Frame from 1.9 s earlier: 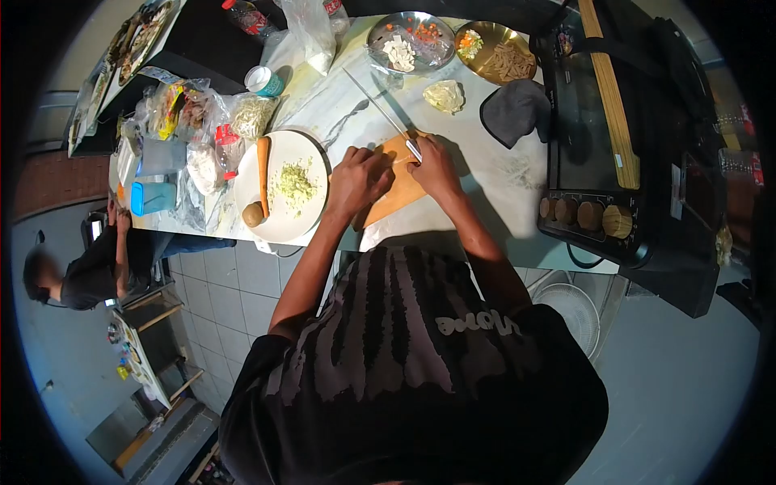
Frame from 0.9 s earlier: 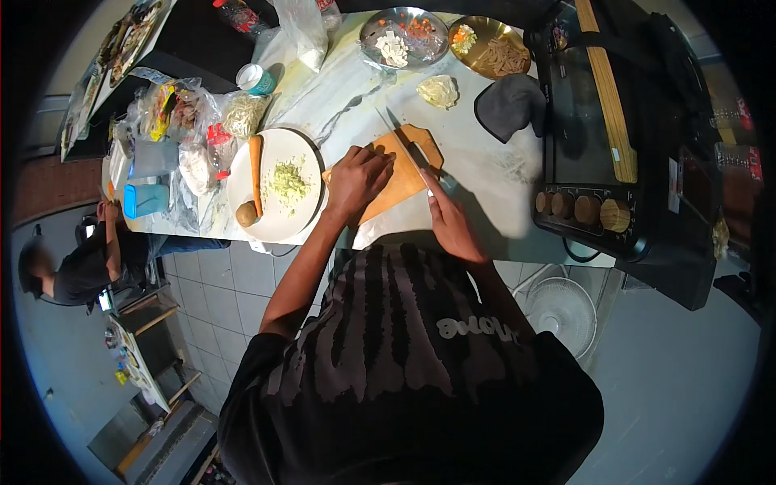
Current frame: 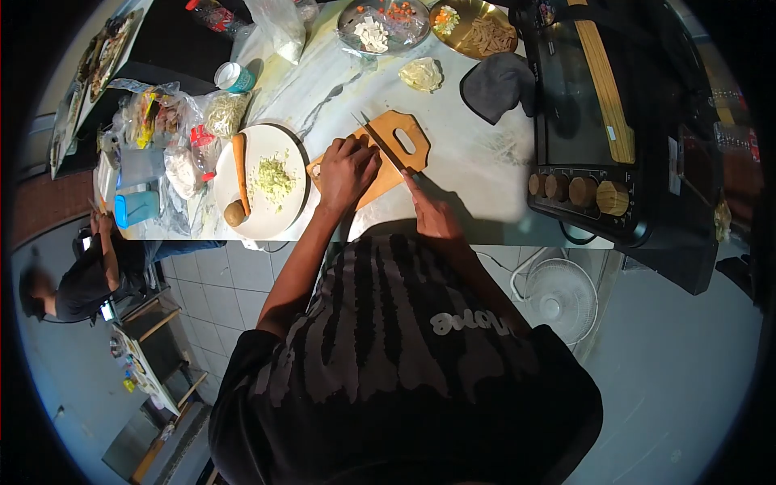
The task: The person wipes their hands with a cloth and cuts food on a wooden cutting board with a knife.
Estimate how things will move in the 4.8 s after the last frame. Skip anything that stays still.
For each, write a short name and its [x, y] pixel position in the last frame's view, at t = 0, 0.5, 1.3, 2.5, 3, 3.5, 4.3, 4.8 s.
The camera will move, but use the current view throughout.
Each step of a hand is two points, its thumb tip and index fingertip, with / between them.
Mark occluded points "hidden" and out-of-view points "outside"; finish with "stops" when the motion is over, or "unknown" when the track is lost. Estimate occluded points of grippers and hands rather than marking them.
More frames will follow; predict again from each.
left hand: [375, 155]/[373, 145] [375, 151]/[373, 144] [375, 150]/[356, 140] [373, 152]/[368, 145] [371, 155]/[369, 147] [368, 153]/[369, 143] [365, 158]/[365, 149] [365, 159]/[365, 150]

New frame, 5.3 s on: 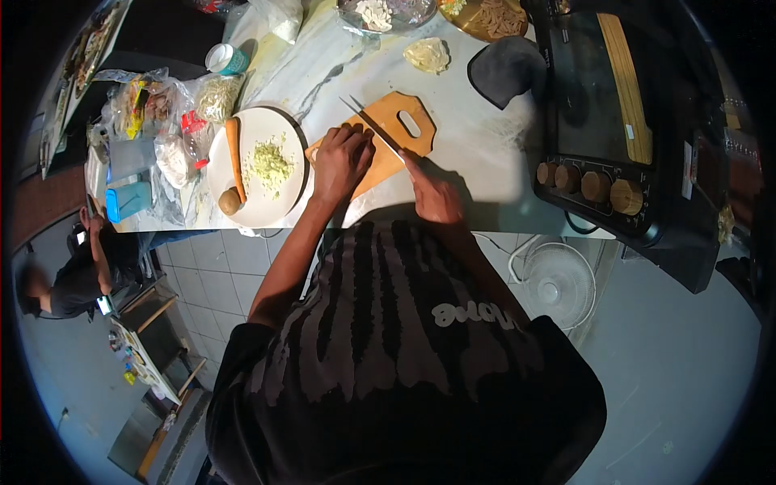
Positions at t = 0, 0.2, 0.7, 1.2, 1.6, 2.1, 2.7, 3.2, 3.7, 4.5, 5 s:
kitchen knife: [383, 138] [382, 137] [380, 141] [381, 144] [383, 139] [384, 147] [380, 151] [383, 152] [383, 151] [391, 151] [391, 155]
right hand: [416, 181]/[405, 150] [412, 177]/[403, 147] [406, 182]/[400, 152] [406, 183]/[400, 152] [410, 180]/[403, 150] [405, 186]/[404, 164] [404, 201]/[397, 169] [405, 208]/[398, 176] [403, 205]/[399, 173] [403, 207]/[403, 180] [405, 209]/[404, 181]

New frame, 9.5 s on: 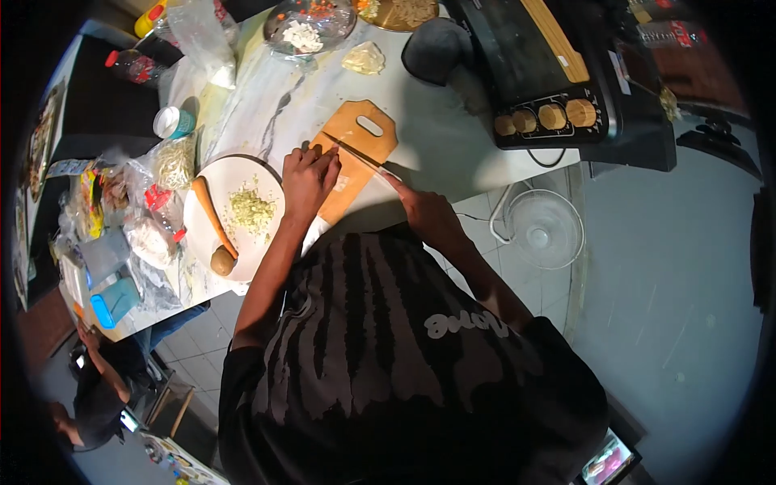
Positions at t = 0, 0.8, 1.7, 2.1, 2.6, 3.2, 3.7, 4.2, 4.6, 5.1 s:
kitchen knife: [363, 160] [356, 158] [362, 152] [383, 153] [372, 163] [275, 207] [353, 144] [394, 159] [390, 165] [328, 178]
left hand: [334, 156]/[337, 142] [332, 142]/[316, 139] [334, 143]/[323, 136] [343, 139]/[337, 134] [340, 136]/[336, 133] [222, 212]/[220, 209] [246, 194]/[243, 171] [349, 142]/[350, 129] [349, 142]/[352, 129] [287, 153]/[280, 152]
right hand: [402, 195]/[387, 162] [398, 193]/[386, 168] [398, 191]/[392, 166] [416, 186]/[410, 167] [403, 192]/[391, 167] [311, 211]/[290, 195] [393, 170]/[379, 147] [427, 192]/[419, 171] [422, 190]/[414, 168] [367, 192]/[352, 173]

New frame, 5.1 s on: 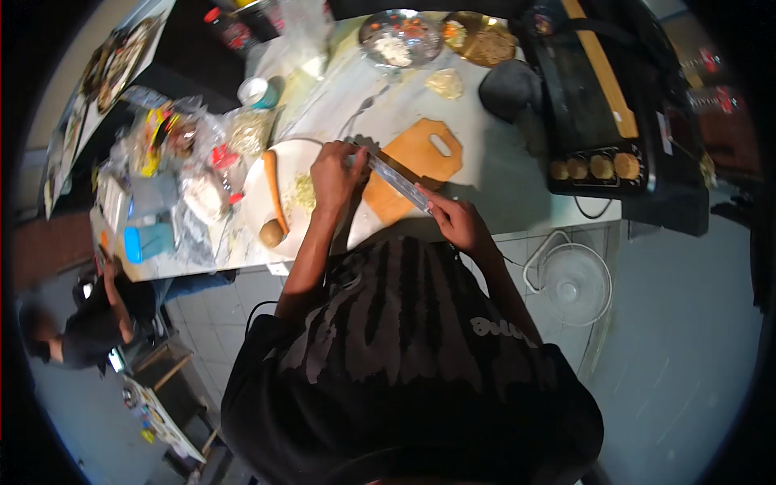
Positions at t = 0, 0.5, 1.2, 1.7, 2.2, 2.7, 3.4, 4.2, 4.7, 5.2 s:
kitchen knife: [398, 181] [381, 179] [416, 185] [416, 201] [426, 199] [465, 209] [459, 198] [430, 206] [416, 208] [416, 200]
left hand: [363, 150]/[356, 147] [290, 179]/[289, 167] [403, 202]/[401, 187] [401, 197]/[398, 188] [397, 188]/[395, 181] [396, 158]/[387, 163] [399, 162]/[391, 168] [405, 203]/[397, 185] stops
right hand: [430, 202]/[419, 181] [416, 201]/[401, 183] [445, 228]/[437, 204] [445, 233]/[434, 209] [446, 232]/[442, 208] [479, 247]/[475, 230] [473, 239]/[471, 222] [450, 250]/[443, 224] [442, 250]/[434, 223] [444, 240]/[435, 217]

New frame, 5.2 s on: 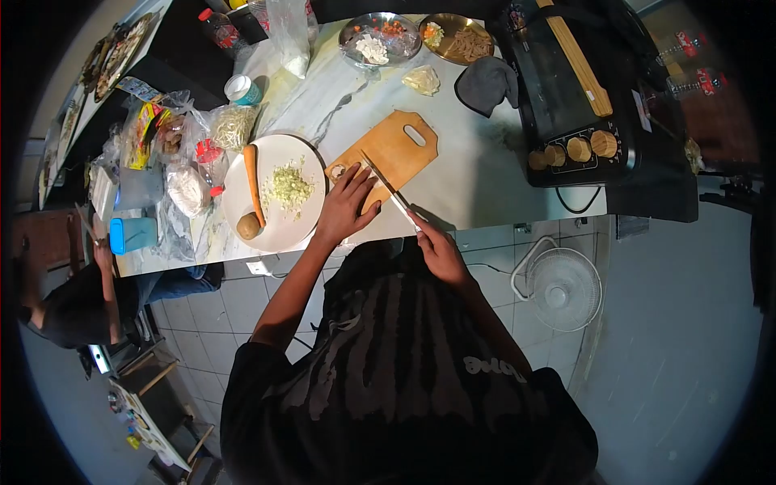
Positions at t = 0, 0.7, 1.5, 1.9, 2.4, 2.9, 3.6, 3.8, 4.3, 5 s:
kitchen knife: [390, 192] [390, 188] [392, 189] [394, 186] [391, 181] [386, 178] [389, 179] [383, 175] stops
right hand: [420, 232]/[410, 208] [427, 229]/[413, 203] [428, 225]/[413, 198] [433, 221]/[417, 198] [429, 222]/[414, 200] [420, 212]/[407, 196] [420, 213]/[411, 198] [414, 207]/[405, 190] [418, 211]/[408, 190] [416, 210]/[403, 185]

